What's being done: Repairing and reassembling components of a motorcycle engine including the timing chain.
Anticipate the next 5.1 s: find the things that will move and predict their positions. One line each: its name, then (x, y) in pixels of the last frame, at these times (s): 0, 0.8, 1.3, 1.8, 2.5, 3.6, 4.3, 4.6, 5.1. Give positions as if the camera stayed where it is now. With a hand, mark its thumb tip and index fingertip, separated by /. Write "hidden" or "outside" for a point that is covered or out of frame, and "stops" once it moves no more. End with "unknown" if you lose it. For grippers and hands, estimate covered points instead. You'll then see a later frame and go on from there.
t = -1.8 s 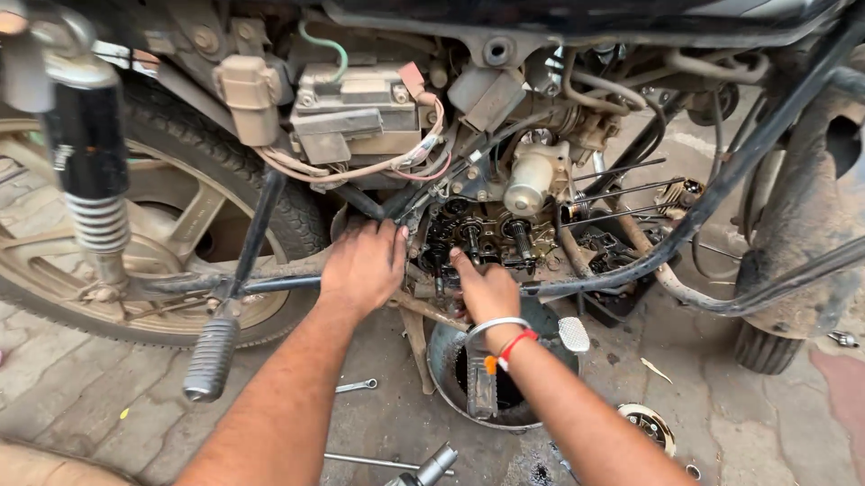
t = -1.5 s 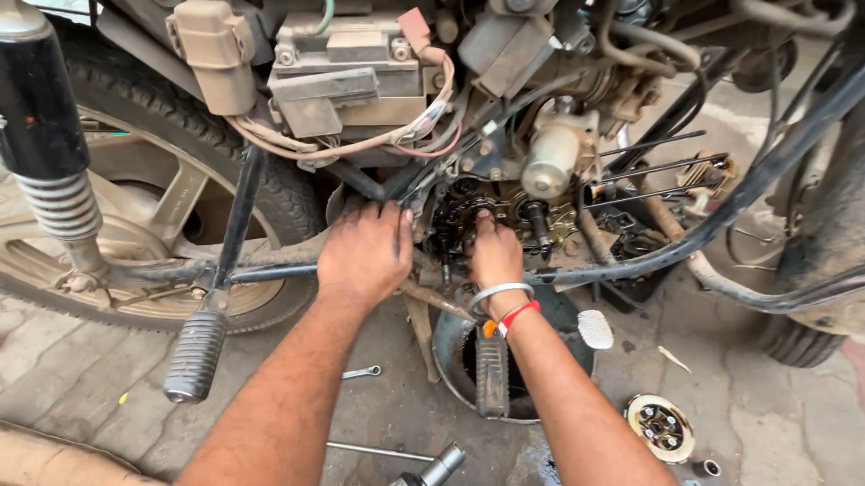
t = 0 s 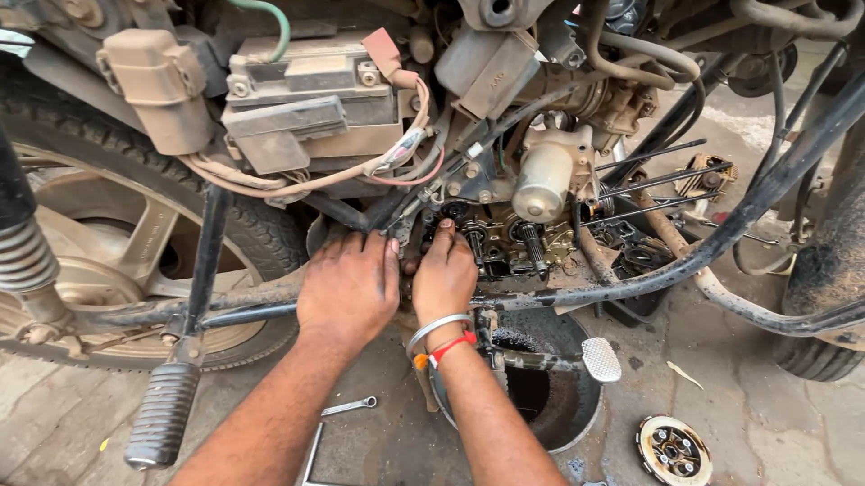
cylindrical starter motor: (546, 175) (546, 175) (546, 175) (546, 175) (546, 175) (570, 204) (610, 162) (598, 185) (612, 143)
right hand: (447, 219)/(423, 245) (494, 259)/(480, 277) (548, 235)/(528, 251) (538, 236)/(533, 258) (553, 263)/(523, 293) (574, 185)/(567, 226) (607, 192)/(600, 198) (607, 193)/(601, 212) (619, 157)/(639, 185)

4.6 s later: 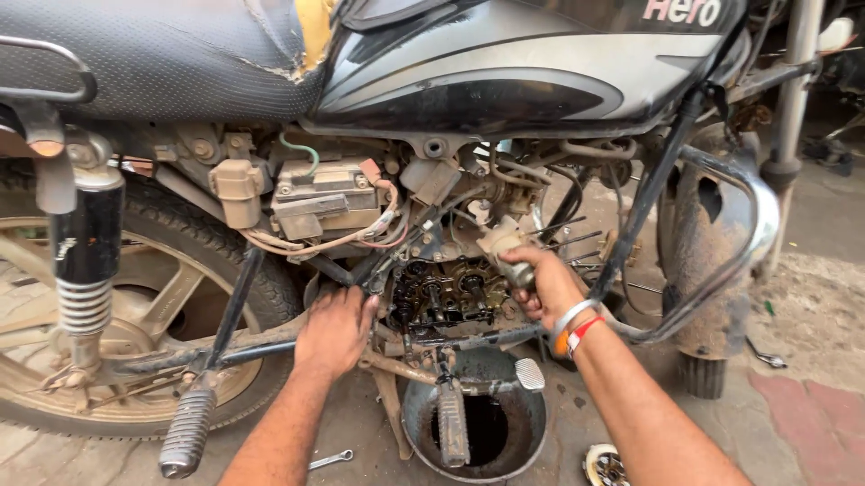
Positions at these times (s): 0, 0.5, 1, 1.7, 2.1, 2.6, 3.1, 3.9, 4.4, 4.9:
cylindrical starter motor: (507, 251) (518, 224) (510, 236) stops
long steel socket: outside outside outside outside outside (362, 484) (248, 446) (222, 445) (224, 441) (212, 453)
left hand: (374, 302)/(356, 305) (377, 299)/(359, 303) (375, 300)/(356, 304) (384, 320)/(365, 316) outside/(371, 482) outside outside/(222, 469) outside/(190, 467) (233, 481)/(190, 444) (429, 469)/outside
right hand: (508, 255)/(507, 268) (519, 233)/(536, 251) (510, 246)/(514, 261) (510, 385)/(511, 393) (523, 433)/(530, 440) (521, 470)/(531, 472) outside outside outside outside

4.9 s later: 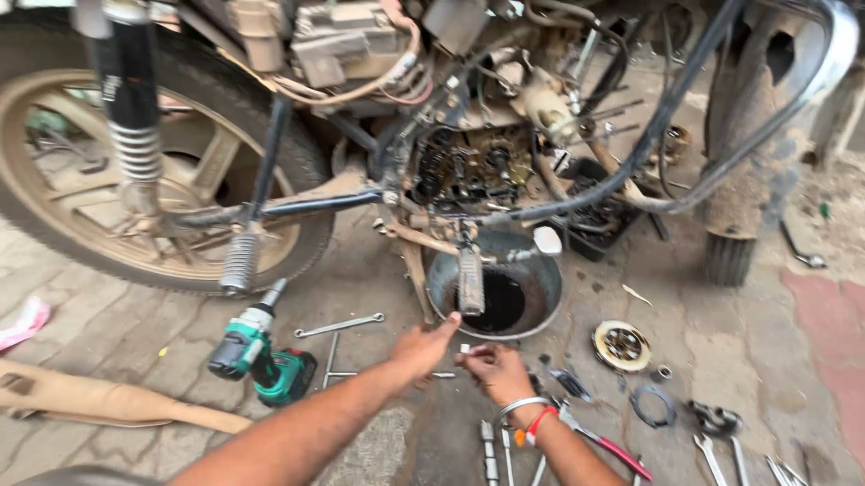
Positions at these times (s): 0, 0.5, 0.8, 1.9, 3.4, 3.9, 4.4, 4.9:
green cordless impact wrench: (259, 359) (259, 359) (262, 355) (272, 351) (432, 231) (436, 224) (455, 219) (457, 211)
long steel socket: (273, 293) (273, 293) (275, 294) hidden (367, 339) (367, 339) (367, 339) hidden
short steel socket: (466, 351) hidden hidden hidden (418, 150) (420, 153) hidden hidden
left hand: (455, 312)/(432, 331) (345, 293)/(325, 302) (274, 345)/(235, 320) (272, 359)/(275, 330) (402, 101)/(421, 120) (426, 117)/(434, 137) (438, 107)/(459, 140) (443, 119)/(462, 154)
right hand: (467, 358)/(469, 358) (404, 342)/(408, 342) (314, 322)/(317, 328) unknown

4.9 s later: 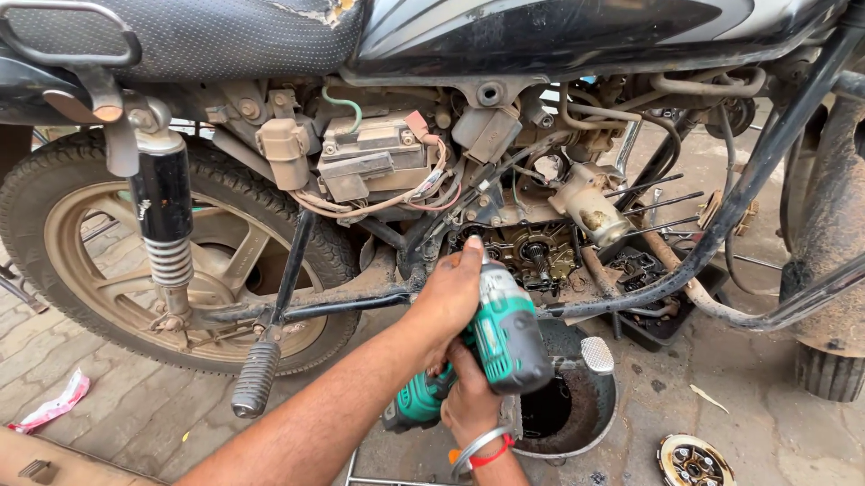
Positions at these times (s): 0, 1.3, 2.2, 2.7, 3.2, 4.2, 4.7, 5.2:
green cordless impact wrench: (492, 340) (502, 277) (503, 277) (515, 275) (516, 263) (512, 266) stops
short steel socket: hidden (485, 218) (488, 208) (493, 207) (488, 200) stops
left hand: (475, 240)/(497, 273) (544, 256)/(481, 233) (513, 237)/(493, 231) (524, 253)/(498, 229) (533, 241)/(490, 219) (521, 247)/(488, 215) (517, 244)/(481, 211) (514, 241)/(481, 212)
right hand: (451, 341)/(449, 335) (494, 287)/(474, 269) (510, 304)/(526, 256) (523, 298)/(534, 254) (519, 292)/(529, 247) (514, 295)/(527, 253) (511, 299)/(520, 223) (515, 298)/(529, 240)

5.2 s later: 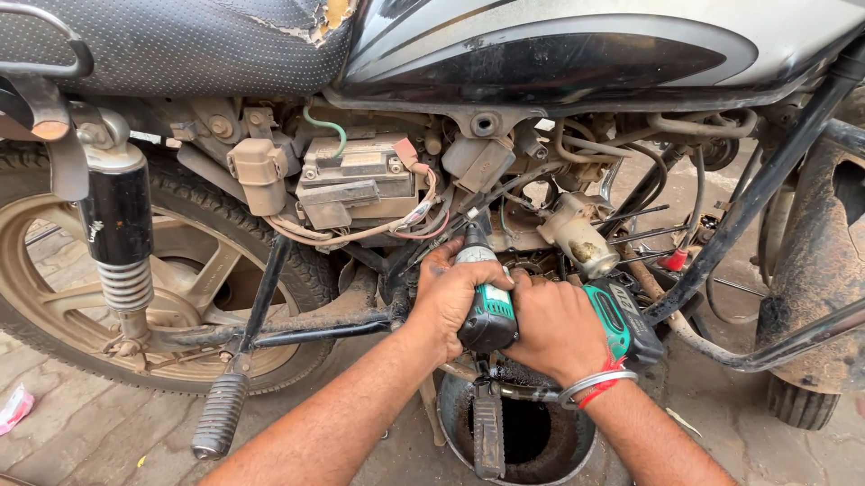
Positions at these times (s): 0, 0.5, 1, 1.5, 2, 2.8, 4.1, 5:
green cordless impact wrench: (495, 305) (494, 303) (486, 315) (482, 311) (483, 310) (485, 307) (475, 316) (477, 326)
left hand: (502, 279)/(467, 241) (504, 280)/(468, 239) (490, 289)/(459, 259) (490, 283)/(465, 262) (488, 280)/(478, 278) stops
right hand: (500, 335)/(516, 274) (497, 334)/(513, 276) (492, 342)/(506, 292) (493, 336)/(503, 268) (495, 333)/(507, 286) (488, 339)/(503, 286) (490, 342)/(495, 269) (489, 349)/(506, 301)

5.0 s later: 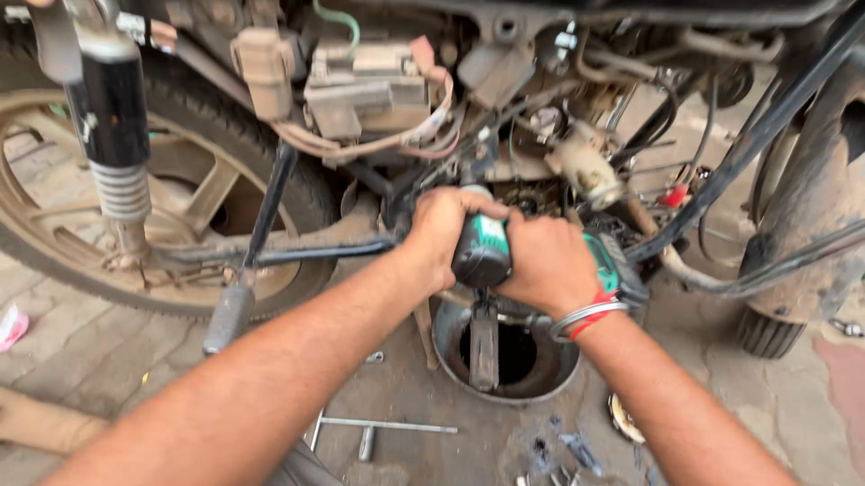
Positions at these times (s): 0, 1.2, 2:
green cordless impact wrench: (489, 246) outside outside
left hand: (498, 207)/(494, 206) outside/(426, 433) (506, 475)/(500, 411)
right hand: (494, 277)/(512, 231) outside/(441, 474) outside/(643, 460)

